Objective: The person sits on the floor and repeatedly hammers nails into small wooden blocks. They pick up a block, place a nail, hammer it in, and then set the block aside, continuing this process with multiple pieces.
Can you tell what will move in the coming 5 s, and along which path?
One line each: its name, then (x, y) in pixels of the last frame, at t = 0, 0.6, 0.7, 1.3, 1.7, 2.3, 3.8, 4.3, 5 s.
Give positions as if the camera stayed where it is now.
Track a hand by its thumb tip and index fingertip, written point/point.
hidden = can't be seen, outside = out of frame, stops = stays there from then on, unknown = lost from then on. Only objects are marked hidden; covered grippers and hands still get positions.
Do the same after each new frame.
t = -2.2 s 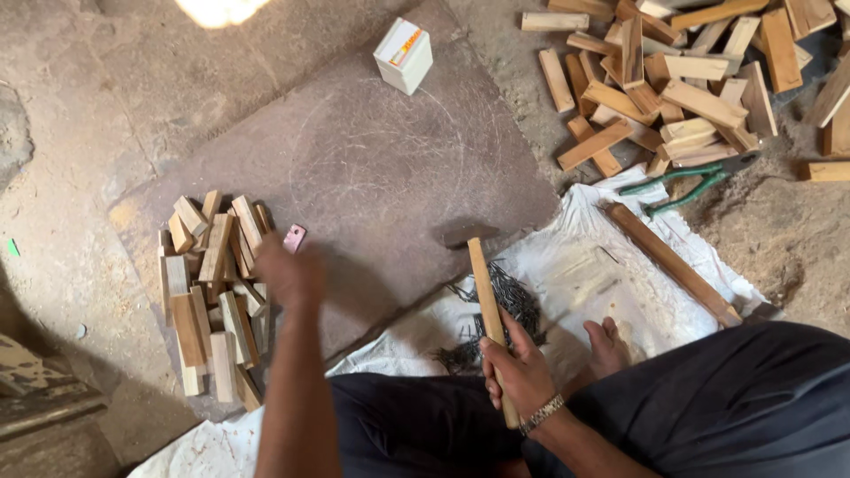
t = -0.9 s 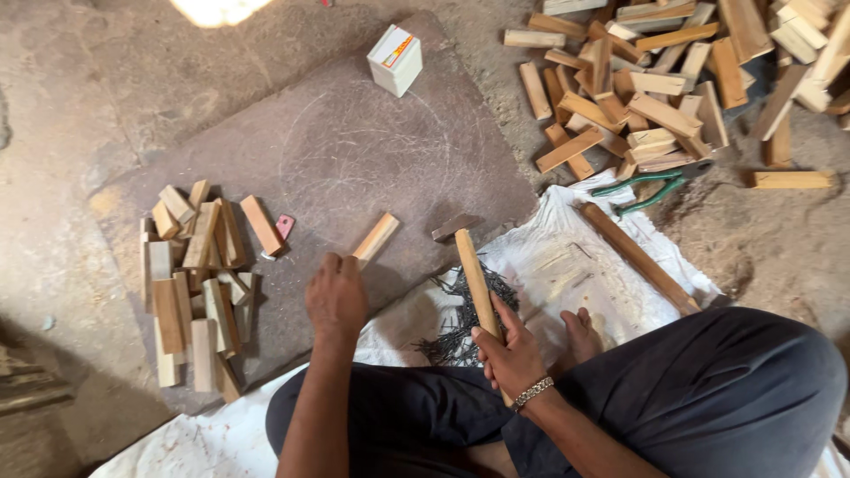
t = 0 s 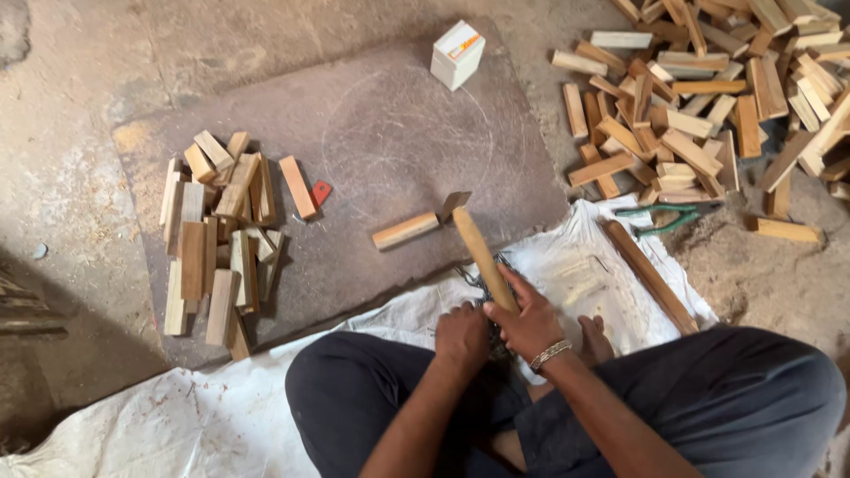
wooden-handled hammer: (482, 259) (506, 286) (506, 285) (500, 287) (500, 289) (501, 290) (491, 268) (474, 236) (481, 240)
small dark nail: hidden (464, 315) (466, 315) (408, 239) (408, 221) (414, 223) (423, 223) stops
left hand: (481, 332)/(477, 320) (464, 321)/(461, 320) (464, 317)/(458, 313) (417, 243)/(416, 233) (412, 219)/(411, 216) (414, 221)/(416, 218) (426, 226)/(422, 205) (430, 228)/(403, 193) (419, 233)/(396, 191)
right hand: (489, 310)/(504, 269) (505, 328)/(517, 291) (504, 327)/(516, 291) (497, 329)/(510, 294) (498, 335)/(511, 299) (498, 337)/(513, 301) (497, 326)/(513, 281) (490, 299)/(499, 257) (492, 297)/(502, 261)

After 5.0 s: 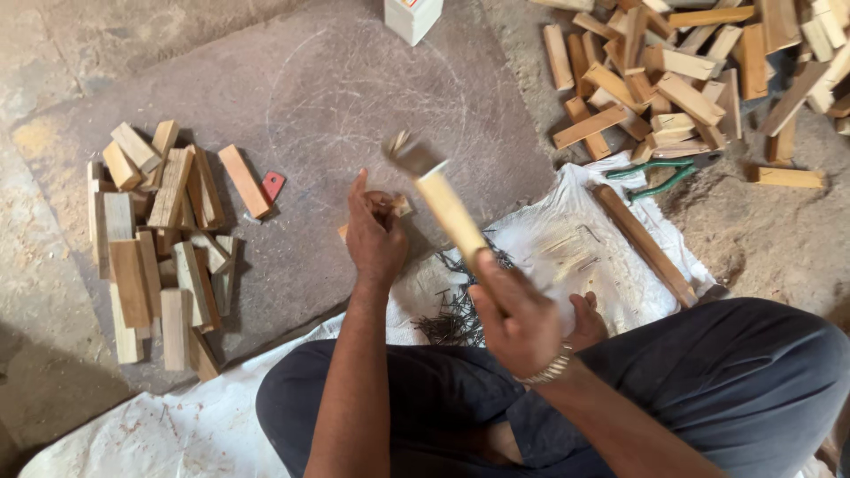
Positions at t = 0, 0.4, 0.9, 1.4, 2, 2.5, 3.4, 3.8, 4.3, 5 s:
wooden-handled hammer: (458, 226) (480, 259) (482, 258) (480, 259) (454, 241) (492, 259) (480, 261) (482, 265) (485, 266) (448, 230)
small dark nail: hidden hidden hidden hidden hidden (453, 286) (390, 223) (382, 198) (386, 201) (397, 205)
left hand: (393, 214)/(362, 171) (392, 214)/(376, 176) (382, 231)/(368, 214) (377, 219)/(368, 204) (456, 305)/(452, 302) (455, 288)/(452, 288) (391, 229)/(392, 226) (381, 199)/(379, 190) (386, 201)/(386, 196) (397, 208)/(361, 169)
right hand: (475, 288)/(483, 248) (493, 316)/(499, 266) (485, 310)/(498, 262) (483, 313)/(495, 266) (464, 290)/(477, 243) (498, 312)/(506, 268) (484, 313)/(495, 270) (485, 319)/(497, 275) (489, 320)/(500, 278) (475, 295)/(478, 249)

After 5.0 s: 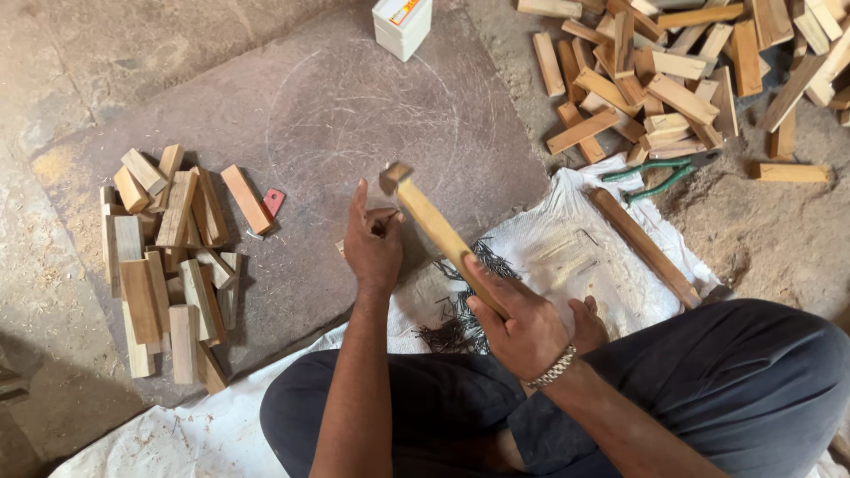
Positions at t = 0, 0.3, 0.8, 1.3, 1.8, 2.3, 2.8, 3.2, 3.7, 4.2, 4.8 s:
wooden-handled hammer: (444, 239) (445, 223) (448, 227) (482, 258) (476, 280) (477, 282) (474, 279) (478, 277) (471, 248) (493, 263) (491, 267)
pale two-tone wooden block: (371, 230) (372, 229) (374, 229) (373, 229) (361, 201) (660, 58) stops
orange-brown wooden block: (247, 199) (247, 199) (247, 199) (247, 199) (247, 199) (247, 199) (241, 190) (391, 215) (370, 236) stops
left hand: (397, 219)/(359, 182) (399, 220)/(360, 181) (386, 227)/(351, 182) (384, 223)/(356, 180) (365, 219)/(325, 195) (449, 164)/(422, 142) (257, 208)/(254, 214) (365, 233)/(367, 227) (463, 303)/(449, 292) (474, 308)/(467, 305) (474, 303)/(475, 296)
right hand: (472, 303)/(474, 257) (475, 293)/(477, 248) (474, 293)/(478, 254) (489, 317)/(503, 269) (474, 321)/(482, 286) (476, 322)/(484, 289) (475, 318)/(483, 284) (477, 321)/(491, 284) (474, 301)/(489, 253) (498, 317)/(511, 270) (489, 316)/(503, 269)

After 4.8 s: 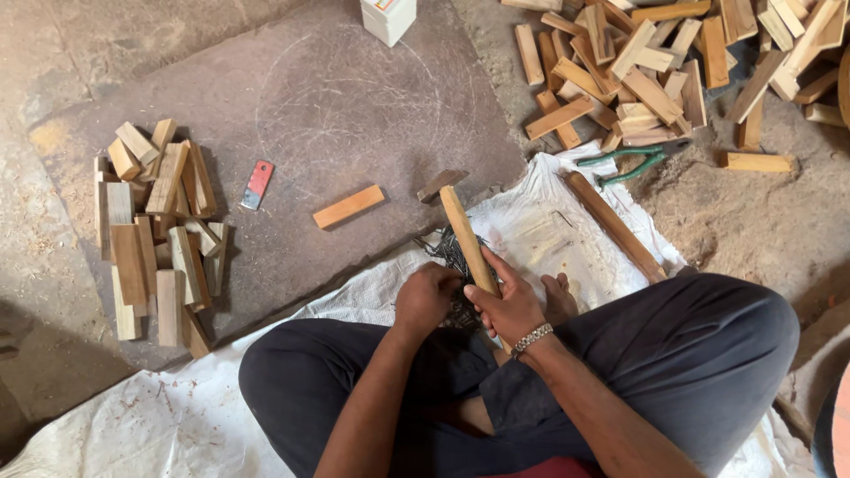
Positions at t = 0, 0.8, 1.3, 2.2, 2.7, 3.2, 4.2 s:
wooden-handled hammer: (470, 247) (468, 252) (471, 253) (424, 222) (419, 218) (425, 222) (466, 245)
orange-brown wooden block: (348, 207) (354, 200) (351, 198) (341, 203) (342, 201) (342, 200) (386, 196)
small dark nail: (458, 280) (369, 191) (373, 192) (380, 196) (381, 195) (377, 196) hidden
left hand: (455, 283)/(457, 277) (367, 194)/(365, 183) (372, 195)/(370, 189) (382, 200)/(356, 169) (382, 201)/(349, 165) (374, 204)/(334, 161) (384, 241)/(377, 207)
right hand: (466, 292)/(483, 249) (463, 299)/(481, 257) (465, 303)/(484, 262) (442, 283)/(447, 237) (442, 277)/(447, 234) (443, 275)/(449, 238) (467, 293)/(481, 249)

